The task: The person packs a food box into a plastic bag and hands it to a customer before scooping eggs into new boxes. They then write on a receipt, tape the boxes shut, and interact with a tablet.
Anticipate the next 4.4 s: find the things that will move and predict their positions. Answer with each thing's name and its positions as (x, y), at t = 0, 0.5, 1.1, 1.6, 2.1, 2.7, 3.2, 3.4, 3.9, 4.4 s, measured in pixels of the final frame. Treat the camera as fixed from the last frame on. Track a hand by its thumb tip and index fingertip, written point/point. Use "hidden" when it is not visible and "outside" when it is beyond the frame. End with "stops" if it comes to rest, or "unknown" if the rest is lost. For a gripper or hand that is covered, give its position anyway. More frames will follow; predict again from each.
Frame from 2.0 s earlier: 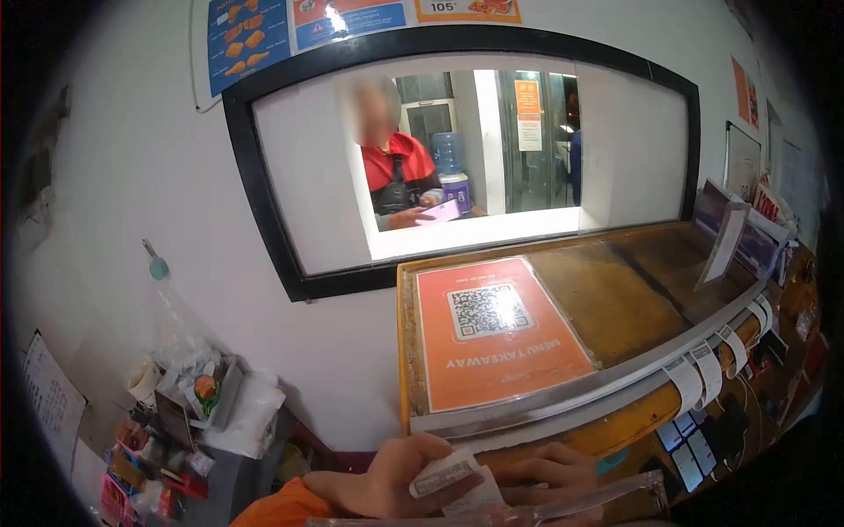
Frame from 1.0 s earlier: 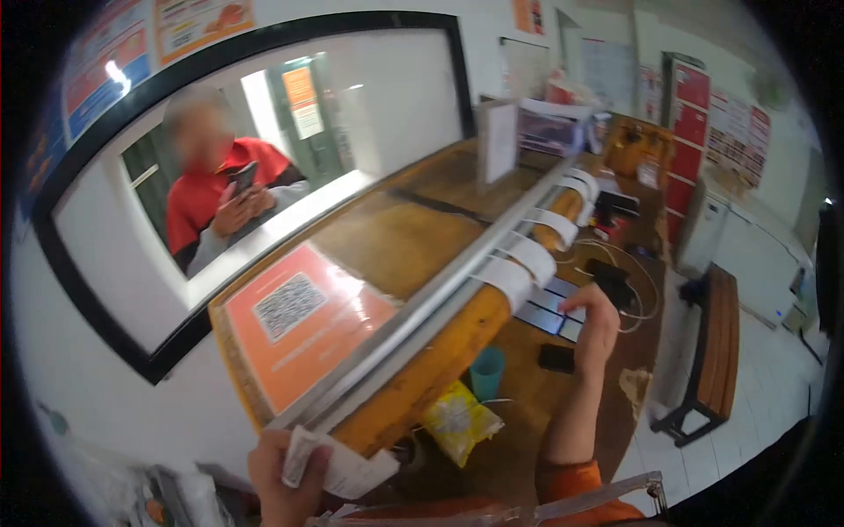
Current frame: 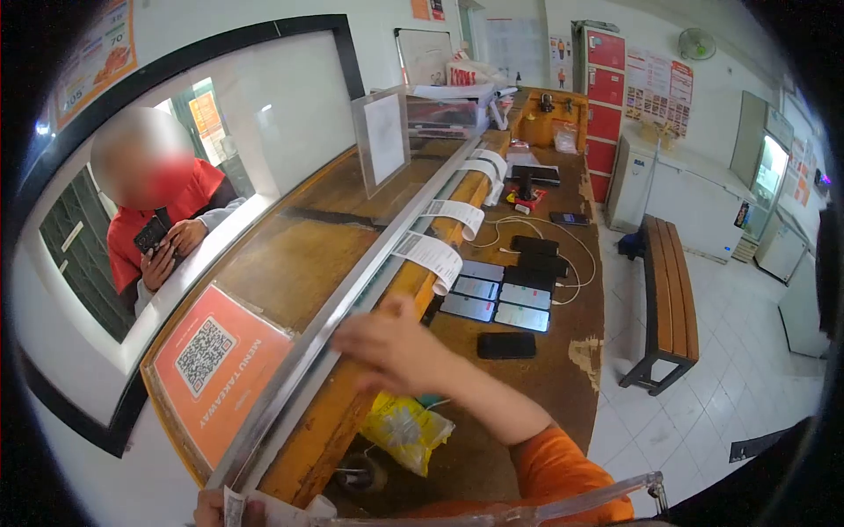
white receipt with dark header: (270, 510) (261, 505) (264, 506) (267, 508) (269, 509) (283, 516) (281, 518) (281, 517) outside outside
curled white receipt: (431, 257) (430, 275) (429, 289) (493, 383) (493, 383) (493, 383) (493, 383) (492, 384) outside outside
curled white printed receipt: (456, 215) (456, 215) (452, 217) (450, 242) (424, 271) (216, 317) stops
left hand: (252, 495)/(235, 494) (253, 499)/(234, 499) (263, 506)/(247, 508) (265, 509)/(243, 504) (261, 503)/(240, 496) (269, 500)/(245, 499) (263, 502)/(243, 498) (261, 502)/(243, 498) outside outside/(394, 520)
right hand: (355, 381)/(343, 342) (420, 258)/(410, 254) (469, 203)/(485, 197) (469, 247)/(465, 211) (444, 271)/(427, 232) (203, 301)/(186, 278) (515, 352)/(523, 350) (510, 370)/(514, 370) (444, 463)/(450, 465) outside

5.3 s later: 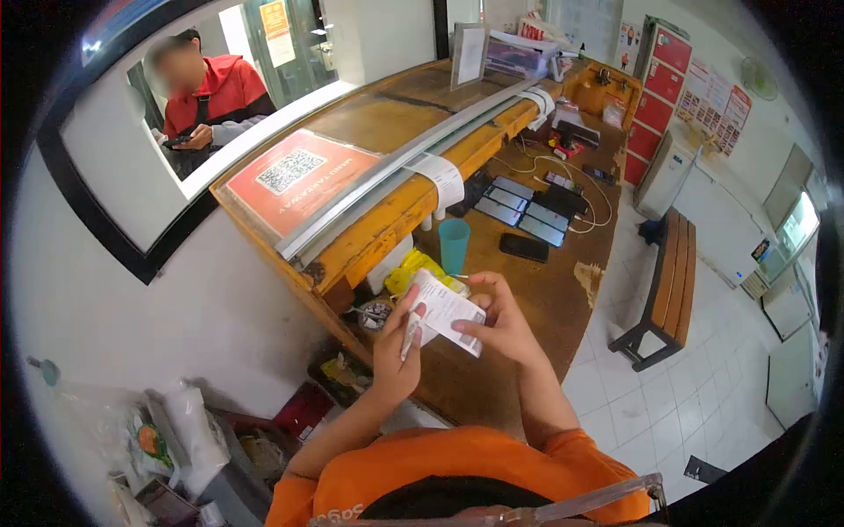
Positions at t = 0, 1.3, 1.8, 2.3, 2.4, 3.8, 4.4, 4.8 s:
white receipt with dark header: (413, 336) (342, 420) (287, 454) outside outside outside outside outside
curled white receipt: (448, 312) (423, 161) hidden hidden hidden hidden hidden hidden
left hand: (419, 329)/(422, 307) (351, 423)/(356, 414) (294, 454)/(294, 451) outside outside outside outside outside
right hand: (461, 322)/(473, 280) (456, 159)/(444, 150) (447, 148)/(452, 142) (265, 347)/(253, 337) (212, 457)/(203, 456) outside outside/(218, 523) (232, 525)/(215, 515)

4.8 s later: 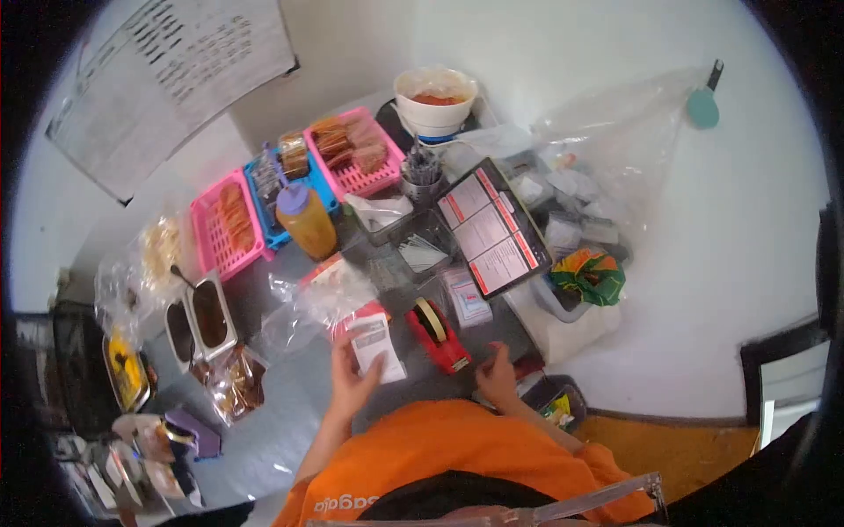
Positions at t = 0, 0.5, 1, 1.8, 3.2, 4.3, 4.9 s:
white receipt with dark header: (376, 348) (392, 347) (354, 326) (345, 354) (376, 403) hidden hidden
red and white food box in clear plastic bag: (340, 298) (340, 298) (340, 298) (330, 357) (365, 403) hidden hidden
small white order slip: hidden hidden hidden hidden hidden outside (179, 500)
left hand: (382, 361)/(361, 335) (396, 366)/(392, 354) (366, 360)/(366, 349) (364, 393)/(364, 388) (355, 438)/(349, 420) outside (190, 501)/(182, 500)
right hand: (474, 368)/(489, 343) (393, 318)/(414, 267) (340, 288)/(350, 257) (313, 304)/(317, 279) (400, 453)/(409, 434) outside (199, 470)/(189, 463)

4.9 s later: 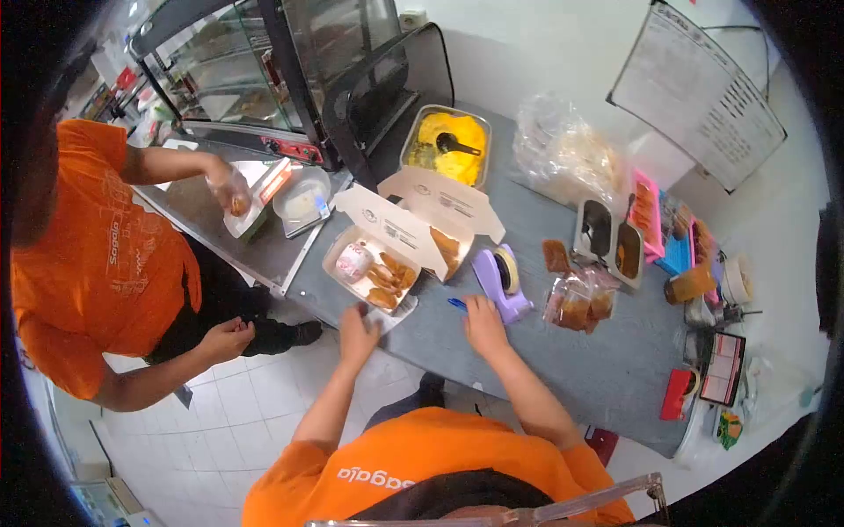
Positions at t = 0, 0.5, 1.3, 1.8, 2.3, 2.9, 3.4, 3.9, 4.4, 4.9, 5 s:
small white order slip: (392, 314) (346, 311) (353, 257) (519, 309) (621, 340) (587, 235) (537, 206) (535, 206) (549, 212) (488, 214) (482, 215)
blue pen: (458, 304) (477, 272) (504, 345) (648, 382) (658, 384) hidden hidden hidden hidden hidden hidden
open takeaway box with rice and chicken strips: (373, 270) (373, 270) (391, 314) (536, 356) (567, 345) stops
open takeaway box with rice and fried chicken: (439, 244) (439, 244) (468, 297) (616, 375) (630, 355) stops
purple tape dispenser: (502, 282) (510, 277) (545, 248) stops
left hand: (370, 319)/(357, 306) (325, 324)/(331, 315) (352, 287)/(351, 288) (505, 340)/(503, 339) (579, 353)/(577, 327) (557, 295)/(541, 242) (528, 268)/(510, 223) (529, 269)/(510, 225) (538, 277)/(519, 228) (495, 275)/(470, 233) (491, 276)/(466, 233)
right hand: (470, 319)/(468, 301) (475, 278)/(481, 266) (499, 327)/(504, 320) (639, 375)/(642, 374) (686, 361)/(688, 355) (558, 154)/(553, 149) (540, 140)/(536, 136) (538, 150)/(537, 146) (553, 134)/(552, 125) (458, 189)/(463, 186) (461, 188)/(463, 185)

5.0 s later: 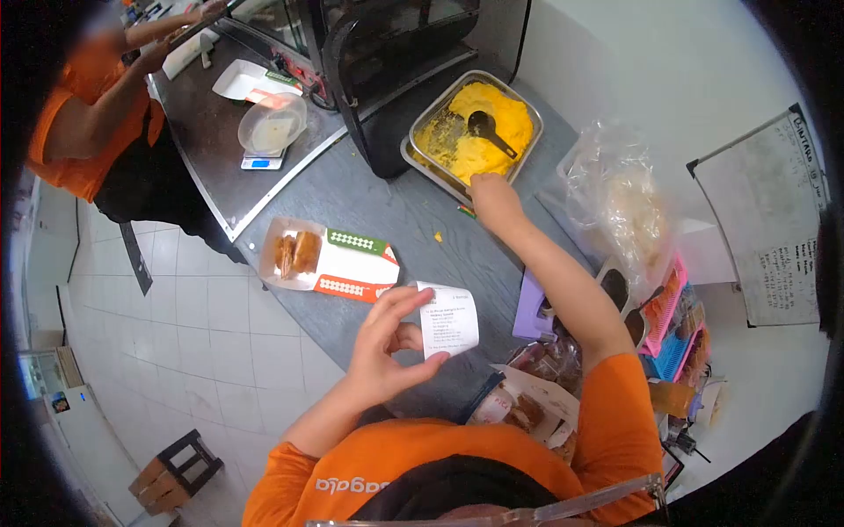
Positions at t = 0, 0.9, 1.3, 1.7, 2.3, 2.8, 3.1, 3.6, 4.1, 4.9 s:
small white order slip: (448, 320) (434, 316) (429, 320) (435, 327) (435, 330) (420, 269) (426, 248) (425, 242) (418, 237) (443, 359)
black scoop: (487, 128) (457, 158) (483, 186) (472, 197) (502, 181) (502, 185) (465, 212) (453, 227) (452, 217) (552, 433)
metal tray of scrambled eggs: (475, 133) (462, 175) (462, 175) (462, 175) (462, 175) (462, 175) (464, 172) (463, 171) (462, 172) (482, 190)
left hand: (442, 359)/(432, 294) (428, 356)/(413, 293) (425, 358)/(410, 295) (430, 365)/(417, 300) (429, 367)/(418, 306) (450, 305)/(425, 265) (467, 275)/(437, 237) (455, 265)/(441, 233) (451, 260)/(441, 233) (440, 381)/(442, 348)
right hand: (472, 191)/(477, 188) (479, 182)/(480, 172) (499, 182)/(502, 183) (489, 204)/(491, 207) (514, 196)/(517, 196) (514, 206)/(515, 202) (473, 236)/(474, 233) (473, 251)/(469, 244) (467, 231)/(468, 230) (558, 443)/(555, 447)

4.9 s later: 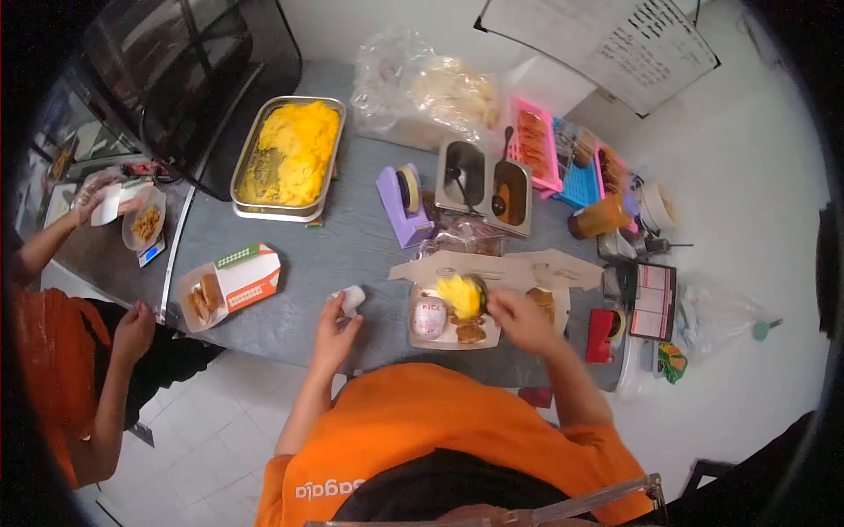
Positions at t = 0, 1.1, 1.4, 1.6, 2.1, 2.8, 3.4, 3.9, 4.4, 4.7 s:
small white order slip: (348, 299) (266, 219) (267, 219) (269, 219) (281, 245) (354, 296) (327, 332) (368, 316) (380, 333) (380, 330)
black scoop: (468, 295) (293, 184) (293, 200) (300, 194) (329, 135) (547, 318) (334, 158) (274, 168) stops
left hand: (358, 318)/(343, 292) (308, 218)/(283, 209) (308, 217)/(282, 209) (311, 220)/(285, 210) (295, 261)/(284, 238) (355, 308)/(352, 282) (322, 343)/(314, 321) (367, 333)/(355, 314) (389, 344)/(373, 340) (390, 343)/(372, 334)
right hand: (487, 303)/(490, 308) (292, 195)/(296, 191) (303, 201)/(302, 198) (309, 198)/(311, 195) (342, 135)/(341, 142) (555, 343)/(557, 339) (363, 169)/(355, 179) (550, 166)/(549, 164) (579, 163)/(587, 172) (577, 156)/(579, 159)

